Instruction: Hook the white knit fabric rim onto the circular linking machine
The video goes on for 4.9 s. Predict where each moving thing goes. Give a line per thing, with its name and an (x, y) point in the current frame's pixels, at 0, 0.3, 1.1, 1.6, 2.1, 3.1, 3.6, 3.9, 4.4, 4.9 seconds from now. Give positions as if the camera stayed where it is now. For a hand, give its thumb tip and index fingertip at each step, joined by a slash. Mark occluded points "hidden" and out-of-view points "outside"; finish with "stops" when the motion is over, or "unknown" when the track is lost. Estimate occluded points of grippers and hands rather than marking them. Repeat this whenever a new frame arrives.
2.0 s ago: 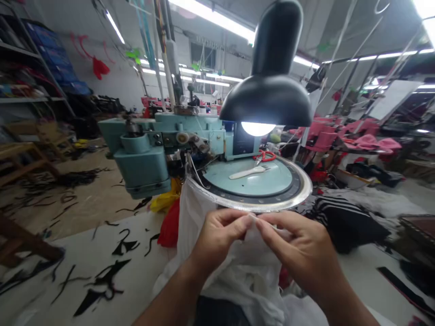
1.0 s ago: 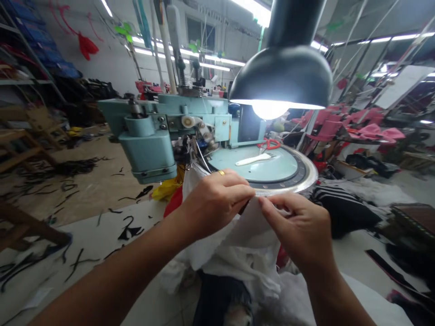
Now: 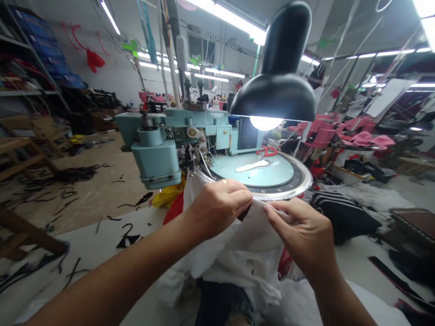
white knit fabric: (238, 249) (239, 244) (242, 242) (243, 242) (250, 242) (250, 239) (249, 236) (253, 239) (253, 235) (266, 228)
left hand: (252, 200)/(251, 203) (251, 199)/(251, 202) (255, 188)/(254, 195) (254, 190)/(257, 198) (256, 190)/(256, 198) (283, 207)/(267, 192) (279, 194)/(274, 192) (280, 204)/(275, 190) (281, 192)/(280, 191) (293, 190)/(287, 189)
right hand: (268, 207)/(264, 205) (300, 215)/(293, 218) (281, 205)/(278, 204) (283, 205)/(280, 205) (305, 211)/(304, 210) (295, 215)/(286, 211) (299, 218)/(295, 225) (291, 211)/(285, 204) (302, 212)/(300, 219) (308, 192)/(308, 191)

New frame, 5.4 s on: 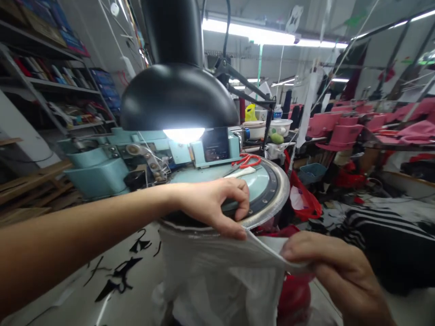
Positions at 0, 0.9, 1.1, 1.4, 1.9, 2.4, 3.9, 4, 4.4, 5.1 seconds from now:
white knit fabric: (221, 276) (232, 272) (227, 280) (214, 263) (194, 287) (172, 268) (149, 267) (147, 267) (149, 265) (139, 275)
left hand: (242, 240)/(236, 223) (273, 207)/(263, 211) (271, 167)/(266, 178) outside outside (114, 324)/outside (144, 237)/(144, 235) (142, 237)/(143, 235) (143, 234)/(144, 234) (129, 235)/(140, 232)
right hand: (294, 251)/(274, 251) (291, 199)/(289, 197) (295, 240)/(304, 228) outside outside outside (165, 256)/(165, 249) (166, 253)/(167, 246) (163, 252)/(163, 246) (143, 274)/(145, 263)

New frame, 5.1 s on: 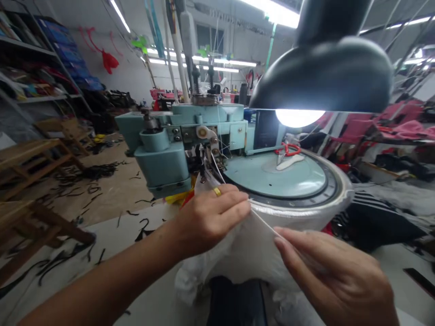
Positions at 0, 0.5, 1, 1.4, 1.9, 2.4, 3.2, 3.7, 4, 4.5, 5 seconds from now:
white knit fabric: (245, 249) (246, 249) (254, 249) (251, 249) (256, 247) (272, 248) (262, 245) (257, 236) (257, 244) (255, 247) (261, 243)
white-handled pronged transfer tool: (290, 162) (290, 162) (290, 162) (290, 162) (290, 162) (290, 162) (290, 162) (260, 185) (232, 206) (234, 211) (232, 213)
left hand: (242, 212)/(255, 209) (247, 213)/(254, 208) (258, 214)/(258, 211) (259, 214)/(261, 211) (265, 218)/(266, 213) (268, 216)/(268, 211) (261, 208)/(263, 204) unknown
right hand: (279, 243)/(273, 235) (288, 233)/(284, 229) (290, 225)/(288, 225) (289, 225)/(285, 228) (287, 222)/(285, 231) (326, 248)/(320, 253) (307, 235)/(306, 243) (301, 237)/(297, 243) (306, 249)/(290, 239) (277, 234)/(272, 228) (304, 250)/(305, 253)

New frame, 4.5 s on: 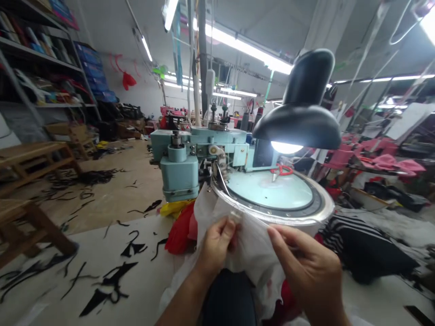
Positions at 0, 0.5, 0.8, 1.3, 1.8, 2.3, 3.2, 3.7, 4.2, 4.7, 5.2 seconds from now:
white knit fabric: (251, 249) (255, 249) (256, 245) (267, 248) (251, 233) (265, 233) (310, 259) (327, 269) (304, 270) (333, 268) (317, 267)
white-handled pronged transfer tool: (234, 219) (231, 221) (238, 227) (245, 220) (263, 230) (281, 233) (280, 232) (289, 233) (296, 236) (283, 231) (298, 226)
left hand: (232, 220)/(237, 233) (233, 219)/(238, 231) (239, 220)/(244, 231) (253, 224)/(256, 238) (276, 228)/(274, 248) (295, 236)/(292, 257) (301, 232)/(296, 253) (308, 236)/(305, 257) (314, 230)/(307, 250) (302, 231)/(299, 249) (320, 228)/(312, 246)
right hand: (270, 234)/(266, 230) (293, 253)/(294, 258) (275, 232)/(271, 227) (293, 256)/(288, 254) (294, 226)/(293, 229) (314, 242)/(315, 251) (318, 227)/(317, 223) (340, 244)/(329, 239) (324, 251)/(320, 260) (325, 231)/(321, 226) (326, 232)/(327, 235)

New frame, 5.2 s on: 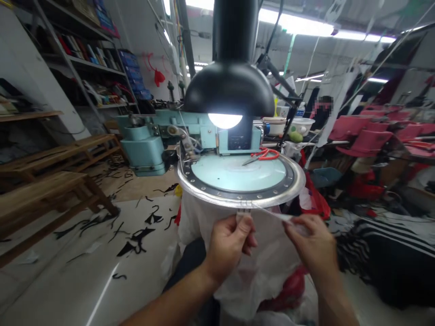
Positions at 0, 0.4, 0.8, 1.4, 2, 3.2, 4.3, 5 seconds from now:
white knit fabric: (258, 263) (262, 269) (267, 258) (226, 241) (188, 222) (181, 220) hidden (193, 213)
white-handled pronged transfer tool: (243, 216) (239, 221) (251, 218) (170, 256) (165, 200) (175, 194) (183, 206) (208, 214)
left hand: (251, 221)/(252, 240) (247, 223)/(250, 244) (261, 219)/(259, 238) (180, 255)/(183, 268) (163, 199)/(176, 207) (171, 192)/(180, 208) (178, 203)/(190, 223) (202, 219)/(205, 243)
right hand: (282, 229)/(287, 234) (284, 236)/(272, 229) (284, 213)/(283, 214) (232, 248)/(234, 238) (180, 224)/(194, 219) (181, 240)/(190, 240) unknown

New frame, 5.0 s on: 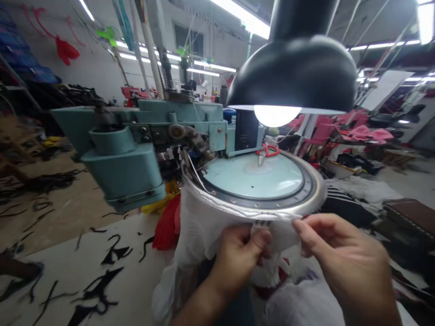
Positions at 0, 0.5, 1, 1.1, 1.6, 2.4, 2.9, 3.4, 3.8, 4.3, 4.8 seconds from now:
white knit fabric: (235, 235) (250, 251) (295, 265) (288, 256) (301, 276) (309, 273) (305, 269) (308, 254) (317, 242) (320, 236) (319, 234)
white-handled pronged transfer tool: (260, 230) (241, 259) (278, 240) (275, 228) (277, 200) (276, 194) (283, 189) (293, 187) (299, 185) (304, 182) (309, 179)
left hand: (269, 240)/(267, 265) (250, 249)/(256, 267) (290, 233)/(287, 254) (289, 235)/(285, 257) (296, 221)/(279, 215) (295, 224)/(288, 213) (296, 215)/(285, 210) (303, 208)/(291, 204) (324, 215)/(298, 203) unknown
right hand: (291, 231)/(293, 232) (312, 236)/(317, 241) (316, 223)/(315, 220) (311, 232)/(312, 232) (312, 237)/(303, 231) (313, 234)/(309, 232) (318, 219)/(319, 221) (324, 209)/(325, 212) (332, 220)/(331, 219) (334, 202)/(333, 202) (334, 205)/(332, 208)

